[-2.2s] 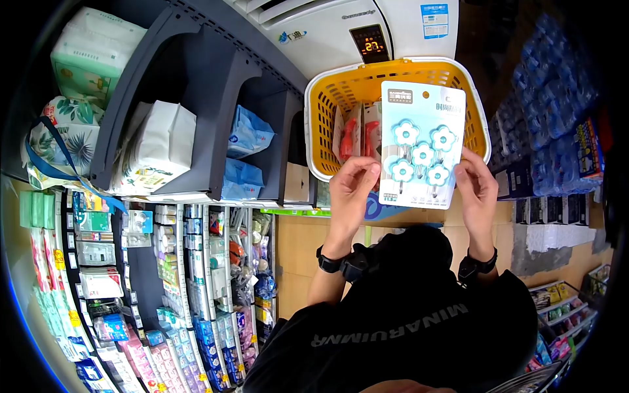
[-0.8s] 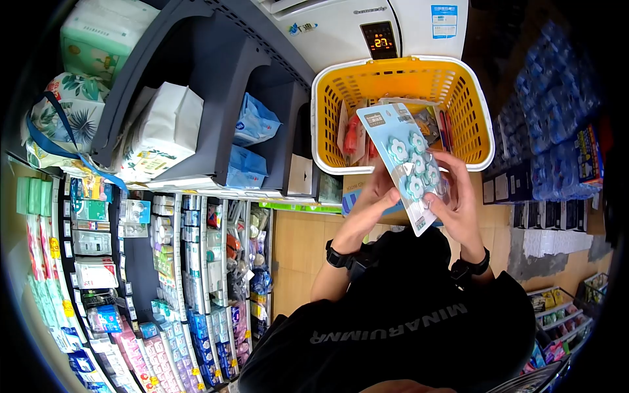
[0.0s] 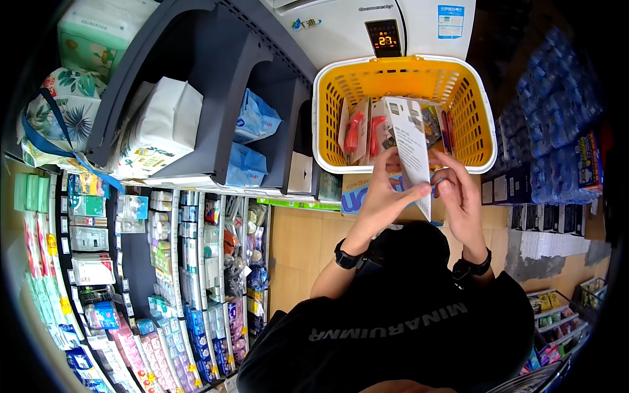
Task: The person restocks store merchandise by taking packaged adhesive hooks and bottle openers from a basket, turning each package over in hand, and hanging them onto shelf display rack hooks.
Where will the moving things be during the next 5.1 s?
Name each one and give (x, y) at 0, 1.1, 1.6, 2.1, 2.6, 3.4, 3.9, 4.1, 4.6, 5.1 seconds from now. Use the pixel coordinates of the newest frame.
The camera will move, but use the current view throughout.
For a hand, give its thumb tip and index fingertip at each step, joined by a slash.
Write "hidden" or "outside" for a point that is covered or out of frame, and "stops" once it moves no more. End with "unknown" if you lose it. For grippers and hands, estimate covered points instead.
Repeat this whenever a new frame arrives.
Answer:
blue flower adhesive hook pack: (411, 155) (416, 149) (414, 150) (411, 150) (409, 150) (420, 167) (402, 170) (376, 185) (292, 246) (224, 305)
left hand: (427, 187)/(402, 150) (378, 166)/(380, 158) (376, 166)/(378, 157) (373, 165)/(376, 158) (374, 169)/(375, 158) (418, 194)/(408, 158) (369, 192)/(368, 177) (340, 202)/(344, 199) (272, 261)/(278, 259) (221, 320)/(224, 316)
right hand: (436, 187)/(435, 156) (455, 166)/(451, 153) (454, 165)/(450, 153) (450, 164)/(447, 150) (445, 166)/(446, 147) (422, 201)/(423, 153) (432, 177)/(433, 162) (409, 186)/(407, 172) (317, 235)/(311, 223) (232, 296)/(224, 283)

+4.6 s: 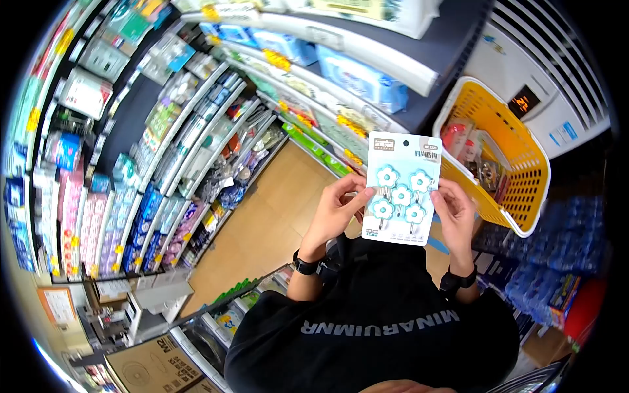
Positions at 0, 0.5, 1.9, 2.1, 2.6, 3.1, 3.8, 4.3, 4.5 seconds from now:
blue flower adhesive hook pack: (401, 189) (209, 221) (120, 171) (120, 166) (121, 151) (118, 126) (121, 109) (125, 102) (126, 100)
left hand: (370, 190)/(372, 191) (234, 222)/(237, 219) (139, 180)/(137, 177) (136, 172)/(135, 172) (134, 151)/(137, 150) (130, 124)/(132, 123) (131, 104)/(134, 104) stops
right hand: (432, 194)/(431, 180) (283, 201)/(280, 180) (154, 157)/(154, 153) (153, 152)/(153, 149) (152, 142)/(153, 141) (147, 119)/(148, 118) (149, 103)/(150, 102) (150, 95)/(151, 94) (148, 92)/(150, 92)

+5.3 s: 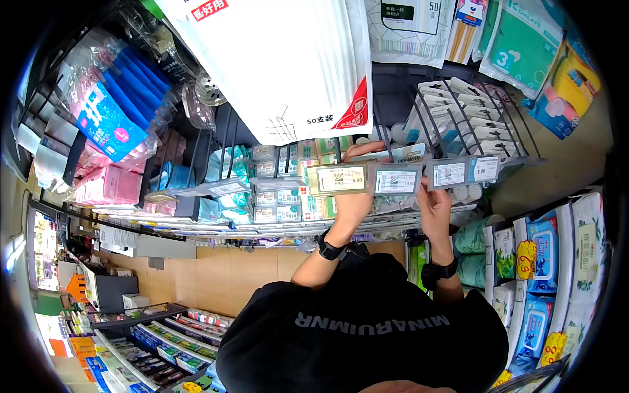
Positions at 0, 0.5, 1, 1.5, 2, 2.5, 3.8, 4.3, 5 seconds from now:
blue flower adhesive hook pack: (391, 163) (384, 156) (376, 139) (374, 128) (389, 124) (367, 108) stops
left hand: (387, 165)/(386, 160) (381, 154)/(369, 145) (346, 182)/(332, 158) (321, 194)/(309, 181) (323, 205)/(316, 190) (376, 227)/(380, 223) outside outside outside
right hand: (417, 190)/(417, 180) (413, 182)/(411, 177) (401, 152)/(399, 148) (390, 119)/(389, 116) (390, 147)/(396, 132) (424, 256)/(432, 240) outside outside unknown

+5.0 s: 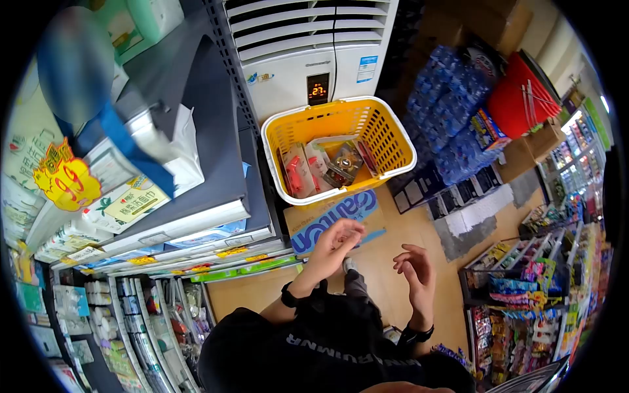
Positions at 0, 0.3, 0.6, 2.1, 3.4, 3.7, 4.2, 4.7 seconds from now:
white adhesive hook pack: (332, 141) (332, 141) (337, 139) (358, 148) (360, 168) (357, 167) (359, 171) (361, 176)
left hand: (359, 236)/(362, 229) (363, 161)/(360, 158) (341, 128)/(332, 129) (364, 156)/(373, 132) (362, 181)/(359, 177) (358, 180)/(356, 175) (360, 184)/(358, 178) (360, 191)/(358, 182)
right hand: (403, 263)/(404, 247) (415, 209)/(409, 197) (418, 188)/(411, 179) (389, 154)/(375, 151) (392, 176)/(389, 153) (391, 176)/(392, 145) (394, 181)/(398, 146) (385, 192)/(389, 158)

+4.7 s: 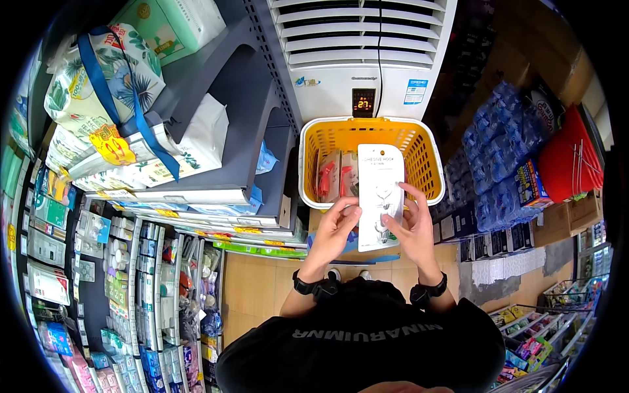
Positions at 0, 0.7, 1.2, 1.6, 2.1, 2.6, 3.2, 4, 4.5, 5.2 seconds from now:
white adhesive hook pack: (380, 197) (383, 203) (387, 196) (384, 197) (384, 197) (385, 197) (389, 207) (394, 223) (325, 270) (187, 351)
left hand: (360, 211)/(362, 203) (376, 219)/(374, 203) (367, 214)/(364, 205) (363, 212)/(362, 203) (362, 211)/(362, 202) (362, 209)/(363, 203) (381, 220)/(382, 206) (381, 240)/(375, 230) (308, 288)/(310, 282) (183, 362)/(183, 356)
right hand: (384, 220)/(399, 188) (394, 217)/(390, 195) (409, 205)/(398, 193) (403, 207)/(406, 188) (402, 210)/(406, 189) (399, 214)/(408, 188) (390, 230)/(397, 197) (408, 232)/(404, 219) (343, 276)/(338, 259) (199, 348)/(192, 338)

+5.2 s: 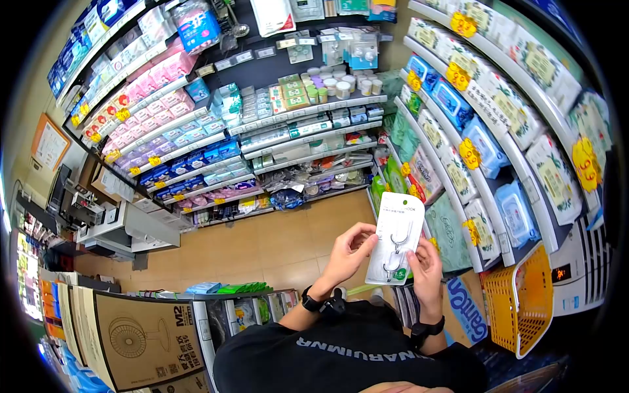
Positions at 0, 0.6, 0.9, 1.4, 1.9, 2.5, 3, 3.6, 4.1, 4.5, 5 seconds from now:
white adhesive hook pack: (395, 239) (349, 153) (355, 114) (350, 92) (342, 62) (342, 48) (342, 45) (337, 40) (331, 31) stops
left hand: (377, 239)/(378, 234) (347, 150)/(348, 143) (351, 113)/(353, 111) (349, 91)/(350, 94) (343, 61)/(343, 63) (343, 49)/(343, 50) (343, 50)/(340, 47) (338, 44)/(335, 45) (330, 48)/(324, 45) (300, 24)/(298, 20) (290, 3)/outside
right hand: (410, 253)/(413, 239) (371, 179)/(371, 172) (371, 143)/(370, 140) (365, 120)/(365, 118) (360, 85)/(360, 81) (358, 65)/(358, 64) (358, 64)/(359, 63) (354, 59)/(355, 58) (377, 17)/(377, 10) (375, 10)/(371, 0) (380, 12)/outside

